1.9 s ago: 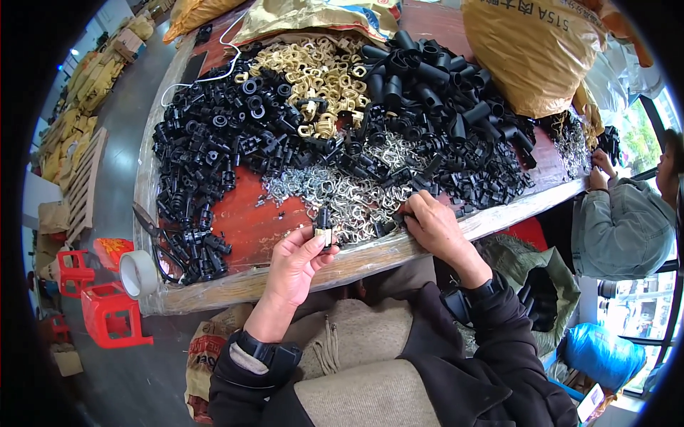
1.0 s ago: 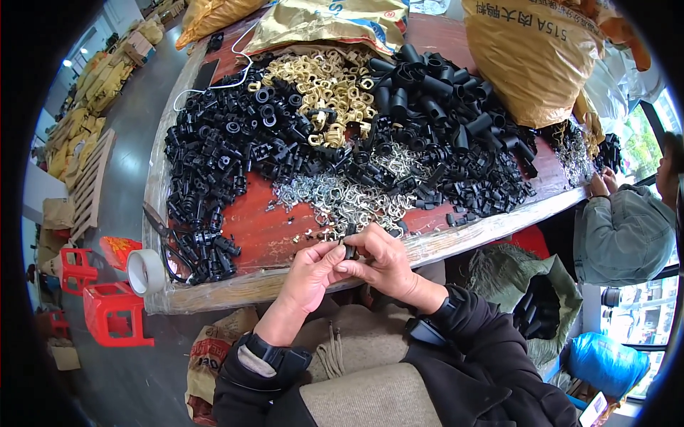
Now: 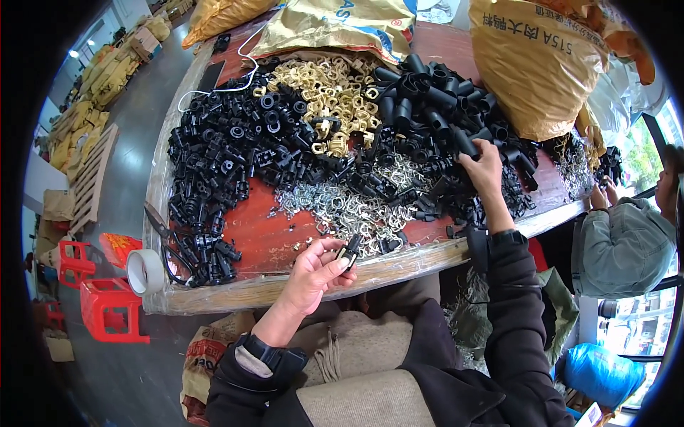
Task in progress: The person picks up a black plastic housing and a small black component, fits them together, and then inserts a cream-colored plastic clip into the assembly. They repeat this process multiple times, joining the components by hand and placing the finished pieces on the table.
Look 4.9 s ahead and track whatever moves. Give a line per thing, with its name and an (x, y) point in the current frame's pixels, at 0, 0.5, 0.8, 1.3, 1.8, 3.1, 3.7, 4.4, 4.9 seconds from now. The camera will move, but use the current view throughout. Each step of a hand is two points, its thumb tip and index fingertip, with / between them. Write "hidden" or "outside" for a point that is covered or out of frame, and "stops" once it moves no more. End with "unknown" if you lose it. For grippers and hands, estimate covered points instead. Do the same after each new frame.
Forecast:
black plastic housing with cream clip: (349, 252) (354, 261) (347, 268) hidden hidden hidden hidden hidden hidden
black plastic tube sleeve: (465, 144) (382, 248) (375, 263) (367, 270) (373, 295) hidden hidden hidden hidden
black plastic housing: hidden hidden hidden hidden hidden (407, 193) (293, 256) (292, 253) (294, 250)
left hand: (342, 258)/(347, 246) (342, 263)/(349, 249) (346, 270)/(353, 257) (348, 270)/(355, 258) (362, 283)/(357, 255) (330, 277)/(336, 261) (292, 248)/(306, 239) (303, 255)/(310, 245) (306, 258)/(308, 240)
right hand: (466, 155)/(474, 143) (403, 246)/(387, 230) (393, 265)/(379, 251) (374, 279)/(372, 256) (382, 328)/(346, 285) (417, 193)/(418, 181) (334, 239)/(335, 232) (337, 226)/(340, 221) (337, 229)/(340, 225)

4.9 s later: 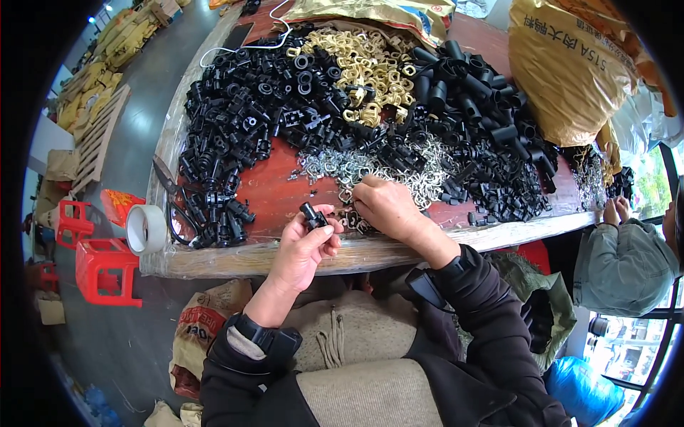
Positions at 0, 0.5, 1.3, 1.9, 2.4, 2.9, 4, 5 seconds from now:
black plastic housing: (314, 218) (314, 220) (336, 233) (329, 221) (350, 216) (363, 217) stops
left hand: (327, 227)/(330, 208) (327, 228)/(331, 211) (356, 236)/(353, 235) (348, 222)/(346, 222) (335, 217)/(352, 207) (351, 226)/(365, 220) (350, 219)/(363, 212) (353, 222)/(364, 212)
right hand: (360, 201)/(364, 197) (361, 200)/(363, 196) (364, 233)/(358, 218) (359, 231)/(361, 226) (360, 235)/(362, 228) (365, 236)/(368, 231) (415, 199)/(418, 195) (407, 191)/(401, 202)

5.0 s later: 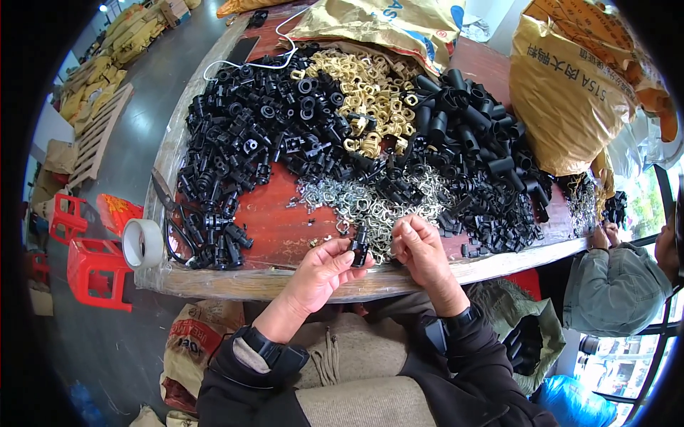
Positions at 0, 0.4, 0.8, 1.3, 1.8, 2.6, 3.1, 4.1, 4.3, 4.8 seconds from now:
small metal clip: (398, 233) (377, 242) (369, 255) (370, 251) (368, 250) (371, 253) (369, 261) (369, 255) hidden hidden
right hand: (404, 224)/(397, 234) (384, 237)/(378, 243) (374, 252)/(372, 252) (376, 248)/(377, 251) (375, 244)/(377, 249) (375, 244)/(380, 247) (372, 250)/(374, 251) (370, 251)/(379, 253) (369, 257)/(375, 255) (368, 260)/(376, 257)

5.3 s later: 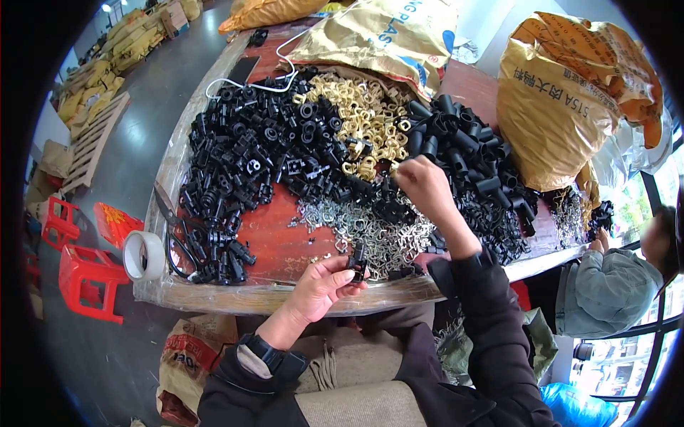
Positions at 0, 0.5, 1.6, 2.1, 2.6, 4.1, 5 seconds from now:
black plastic housing: (357, 264) hidden (368, 285) (367, 285) (365, 269) (369, 270) (377, 280)
cream plastic clip: hidden (401, 164) (374, 282) (372, 284) (362, 274) (365, 274) (370, 284)
right hand: (399, 182)/(403, 177) (400, 177)/(406, 167) (379, 296)/(377, 276) (381, 300)/(376, 277) (454, 268)/(461, 261) (377, 277)/(381, 261) (526, 214)/(534, 204)

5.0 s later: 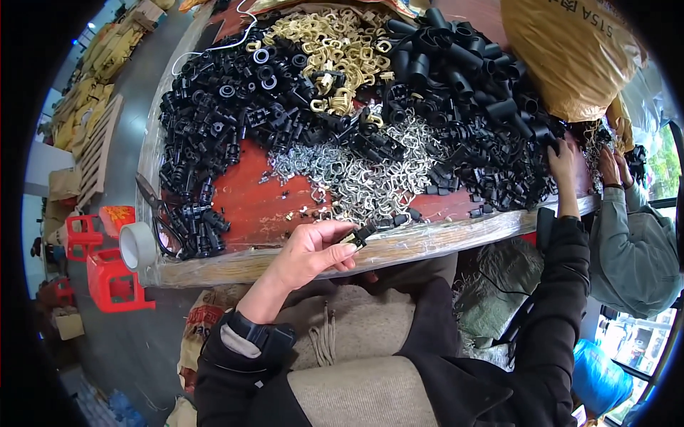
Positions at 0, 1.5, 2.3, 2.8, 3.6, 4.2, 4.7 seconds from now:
black plastic tube sleeve: (552, 144) (450, 204) (385, 253) (382, 250) (383, 244) (403, 241) (545, 295)
left hand: (352, 245)/(359, 235) (350, 239)/(359, 224) (358, 253)/(367, 240) (356, 246)/(362, 223) (350, 239)/(349, 204) (344, 229)/(345, 201) (345, 230)/(352, 203)
right hand: (551, 145)/(560, 135) (441, 213)/(456, 189) (371, 272)/(376, 240) (377, 279)/(367, 223) (374, 262)/(372, 211) (394, 239)/(399, 221) (548, 293)/(551, 288)

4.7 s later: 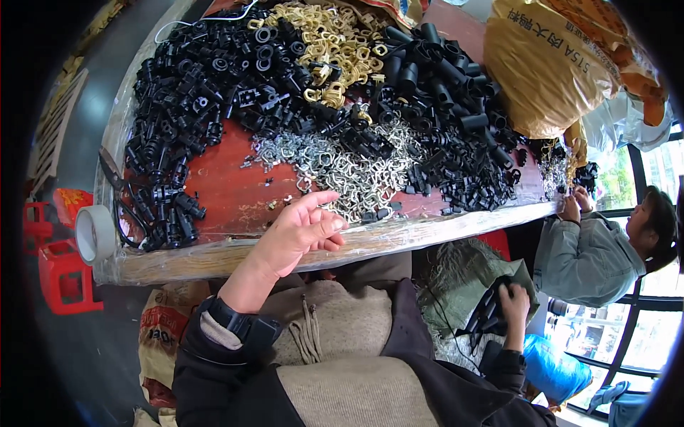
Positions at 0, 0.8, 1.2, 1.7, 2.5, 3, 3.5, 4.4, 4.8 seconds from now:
black plastic housing: hidden (377, 168) (301, 202) (277, 193) (300, 195) (302, 189) (303, 196) stops
left hand: (339, 220)/(339, 196) (325, 209)/(335, 194) (294, 208)/(308, 199) (264, 198)/(283, 185) (283, 199)/(298, 193) stops
right hand: (508, 286)/(510, 282) (377, 185)/(381, 170) (329, 222)/(324, 208) (305, 176)/(309, 173) (306, 209)/(304, 202) (304, 207)/(301, 199) (320, 227)/(305, 207) (317, 245)/(300, 212) (318, 241)/(300, 210)

